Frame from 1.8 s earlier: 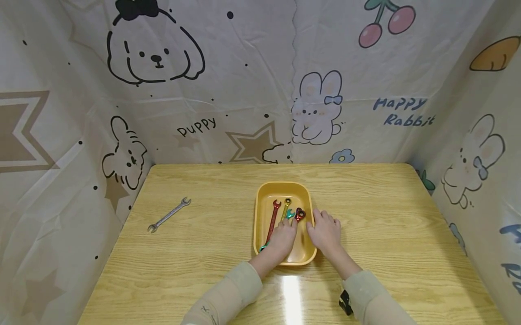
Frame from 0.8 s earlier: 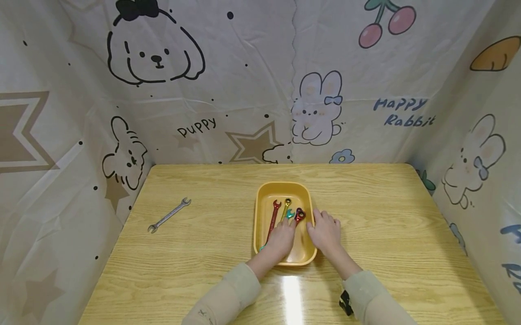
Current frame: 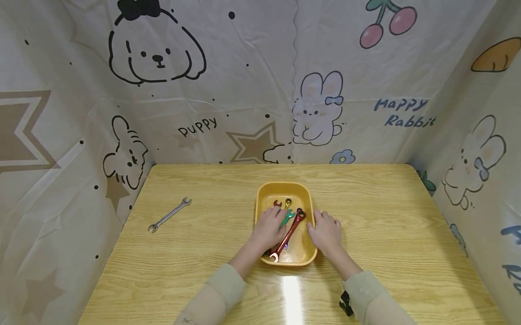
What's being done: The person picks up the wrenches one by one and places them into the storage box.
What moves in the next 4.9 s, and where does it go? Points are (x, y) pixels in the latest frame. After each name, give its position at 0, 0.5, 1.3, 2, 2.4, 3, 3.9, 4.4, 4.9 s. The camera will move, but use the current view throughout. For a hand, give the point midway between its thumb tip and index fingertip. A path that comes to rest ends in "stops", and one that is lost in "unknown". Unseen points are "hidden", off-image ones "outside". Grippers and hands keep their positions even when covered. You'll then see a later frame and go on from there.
left hand: (285, 216) (274, 207) (241, 199) (213, 198) (200, 199) (186, 203) stops

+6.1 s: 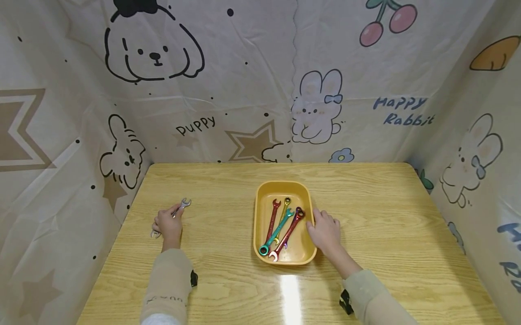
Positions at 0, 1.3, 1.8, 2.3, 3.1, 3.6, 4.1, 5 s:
silver open-end wrench: (171, 218) (173, 220) (177, 221) (182, 218) (199, 208) (212, 203) (226, 204) (248, 207)
left hand: (184, 205) (185, 206) (187, 206) (192, 204) (208, 195) (220, 191) (235, 191) (256, 194)

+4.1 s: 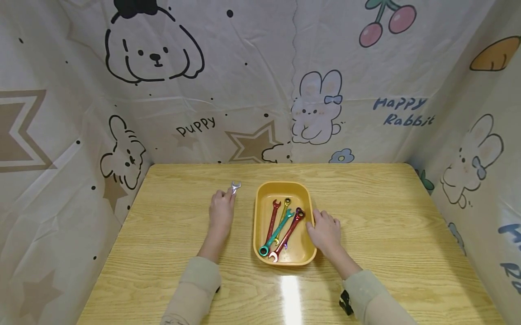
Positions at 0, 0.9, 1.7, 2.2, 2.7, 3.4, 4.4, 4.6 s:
silver open-end wrench: (225, 204) (247, 207) (263, 209) (268, 211) (271, 213) (271, 216) stops
left hand: (235, 191) (256, 194) (272, 197) (276, 199) (278, 200) (275, 205) stops

